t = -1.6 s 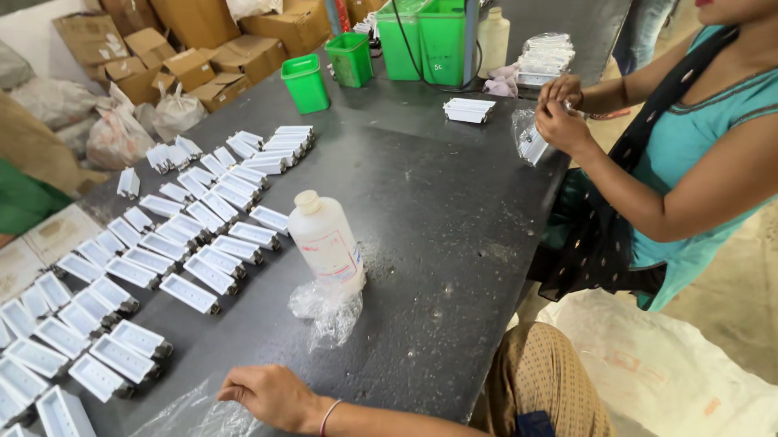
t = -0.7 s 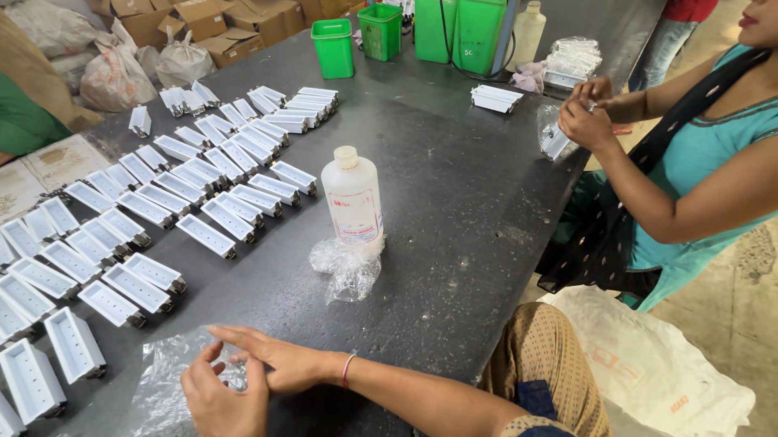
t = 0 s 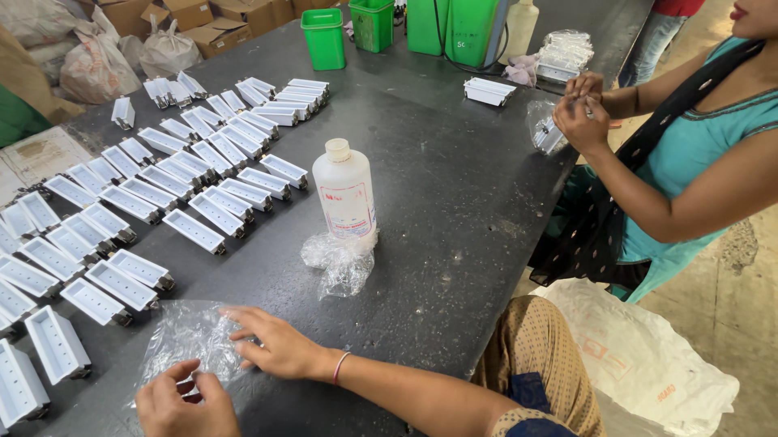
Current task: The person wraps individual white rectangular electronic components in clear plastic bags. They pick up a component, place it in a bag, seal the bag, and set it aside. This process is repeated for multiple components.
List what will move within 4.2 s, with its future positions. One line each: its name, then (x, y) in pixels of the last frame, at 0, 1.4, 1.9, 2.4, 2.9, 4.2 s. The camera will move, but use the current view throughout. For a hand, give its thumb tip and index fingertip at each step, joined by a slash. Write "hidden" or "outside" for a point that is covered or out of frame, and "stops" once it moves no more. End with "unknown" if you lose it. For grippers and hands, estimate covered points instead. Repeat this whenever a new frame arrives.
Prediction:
white rectangular component: (122, 285) (122, 285) (149, 287) (258, 296) (282, 286) (267, 350)
white rectangular component: (142, 269) (142, 269) (152, 277) (250, 286) (282, 249) (282, 249)
clear plastic bag: (191, 344) outside outside outside (80, 434) (216, 340)
left hand: (202, 372)/(197, 369) outside outside outside (160, 391)/(145, 359) (246, 344)/(252, 310)
right hand: (236, 357)/(217, 315) (60, 396)/(37, 371) (80, 394)/(72, 384) (219, 391)/(208, 377) (251, 341)/(259, 325) (311, 297)/(317, 301)

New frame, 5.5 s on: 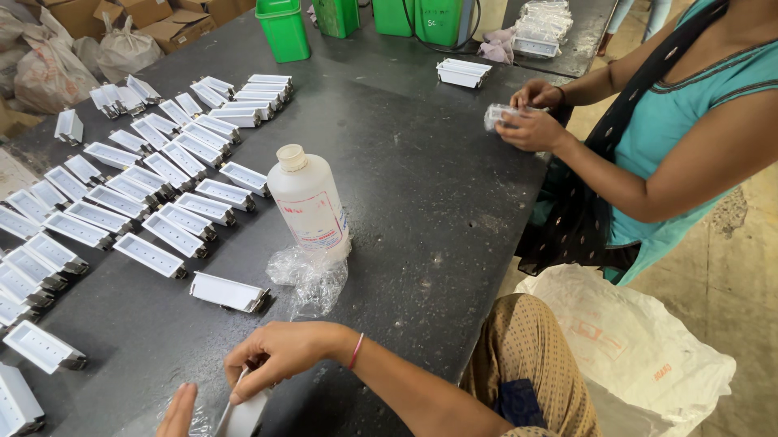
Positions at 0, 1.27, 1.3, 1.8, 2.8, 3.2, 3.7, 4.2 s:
white rectangular component: (243, 410) outside outside outside outside outside (153, 423) (120, 430)
clear plastic bag: (209, 419) outside outside outside outside outside (167, 413) (138, 419)
left hand: (191, 421)/(190, 375) outside/(158, 397) outside/(156, 400) outside/(147, 416) outside (140, 436)/outside (158, 400)/(139, 403) unknown
right hand: (234, 398)/(243, 395) (214, 419)/(215, 403) (215, 420)/(217, 405) (219, 428)/(224, 419) outside outside outside outside

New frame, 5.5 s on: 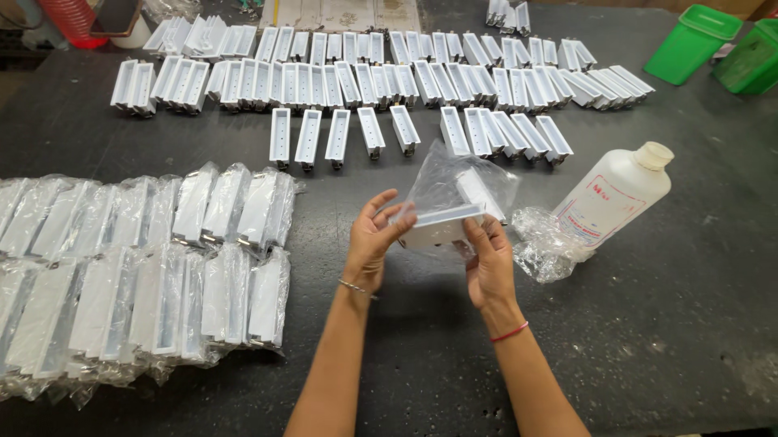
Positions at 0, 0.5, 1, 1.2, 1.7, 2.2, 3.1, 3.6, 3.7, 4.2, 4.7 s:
white rectangular component: (442, 227) (426, 260) (421, 262) (429, 253) (419, 259) (420, 264) (438, 266) (428, 259) (429, 255) (445, 249) (454, 253)
clear plastic bag: (452, 200) (420, 241) (424, 250) (431, 243) (422, 246) (424, 250) (453, 253) (436, 247) (436, 244) (452, 236) (463, 245)
left hand: (416, 218)/(397, 195) (408, 221)/(403, 221) (422, 235)/(420, 214) (424, 240)/(429, 211) (429, 235)/(405, 203) (436, 234)/(435, 216) (455, 248)/(456, 232) (443, 242)/(435, 223) (443, 243)/(434, 222) (457, 247)/(448, 214) (461, 252)/(471, 231)
right hand: (468, 223)/(467, 216) (450, 231)/(443, 220) (445, 230)/(437, 217) (455, 226)/(445, 213) (446, 233)/(435, 217) (450, 233)/(449, 216) (500, 221)/(499, 214) (463, 237)/(453, 220) (460, 237)/(450, 221) (469, 238)/(459, 224) (469, 237)/(466, 230)

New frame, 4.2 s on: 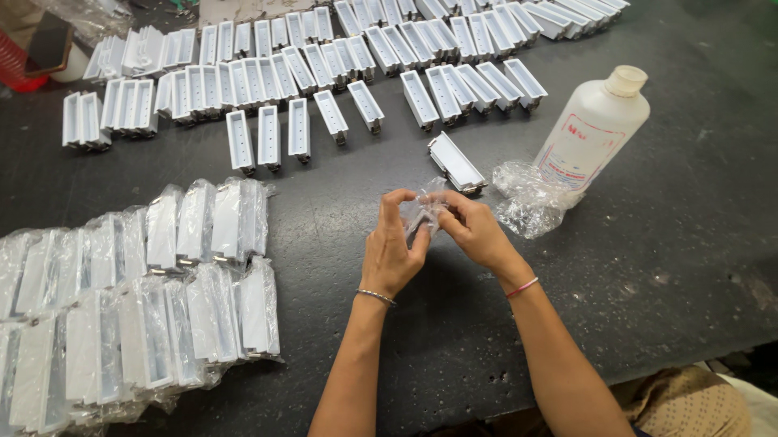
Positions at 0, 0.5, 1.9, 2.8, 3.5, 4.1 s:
white rectangular component: (416, 231) (426, 233) (413, 243) (417, 244) (425, 244) (410, 246)
clear plastic bag: (421, 216) (434, 222) (416, 230) (420, 233) (428, 237) (412, 237)
left hand: (426, 227)/(408, 194) (432, 231)/(437, 207) (406, 223)/(419, 211) (419, 226)/(416, 204) (422, 228)/(432, 211) (410, 229)/(411, 213)
right hand: (439, 214)/(428, 201) (441, 212)/(437, 205) (437, 207)/(423, 212) (435, 216)/(423, 208) (442, 209)/(440, 208) (431, 220)/(428, 218)

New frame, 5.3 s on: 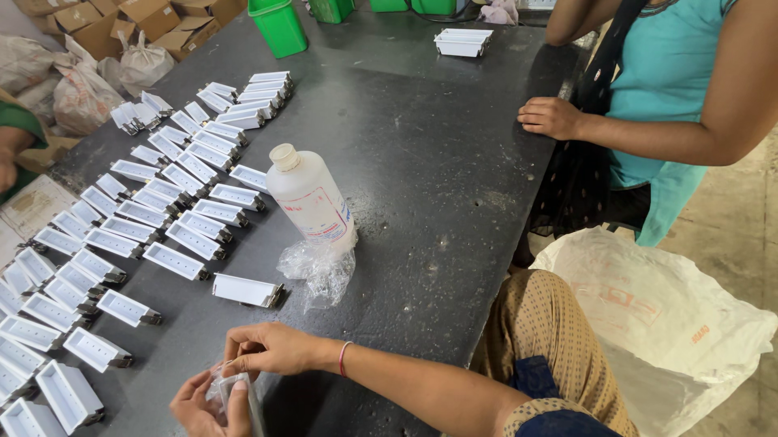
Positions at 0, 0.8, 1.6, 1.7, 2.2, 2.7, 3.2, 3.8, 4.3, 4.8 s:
white rectangular component: (243, 407) (232, 425) (253, 375) (261, 380) (252, 411) outside outside hidden hidden hidden
clear plastic bag: (237, 395) (225, 415) (244, 367) (254, 372) (249, 409) outside outside hidden hidden hidden
left hand: (235, 384)/(199, 381) (214, 392)/(190, 388) (237, 354)/(216, 353) (237, 356)/(215, 356) (213, 394)/(183, 402) outside outside outside (192, 414)/(179, 404) (227, 376)/(220, 367)
right hand: (228, 375)/(236, 370) (214, 392)/(218, 390) (248, 353)/(231, 340) (261, 349)/(237, 327) (303, 351)/(290, 341) (301, 349)/(289, 338) (275, 363)/(265, 354) (263, 394)/(259, 385) (220, 377)/(212, 368) (309, 241)/(319, 238)

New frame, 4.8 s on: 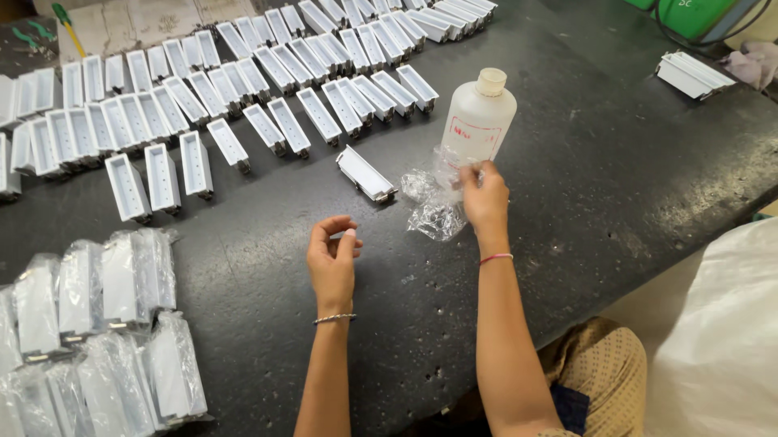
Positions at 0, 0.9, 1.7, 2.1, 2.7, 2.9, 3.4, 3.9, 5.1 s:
white plastic bottle: (475, 127) (476, 128) (478, 152) (472, 144) stops
clear plastic bag: (452, 176) (486, 194) (607, 164) (598, 150) (370, 198) (346, 198) (308, 228) (306, 239) (300, 239)
left hand: (351, 233)/(348, 222) (520, 126)/(463, 96) (541, 179)/(496, 133) (534, 182)/(475, 150) (316, 202)/(328, 210) (294, 203)/(315, 216) (251, 222)/(265, 241) (269, 234)/(267, 225) (247, 226)/(241, 232)
right hand: (460, 170)/(466, 173) (497, 185)/(492, 191) (620, 179)/(606, 177) (622, 168)/(616, 161) (434, 175)/(428, 186) (401, 184)/(381, 174) (331, 248)/(337, 187) (329, 250)/(328, 195) (349, 246)/(340, 192)

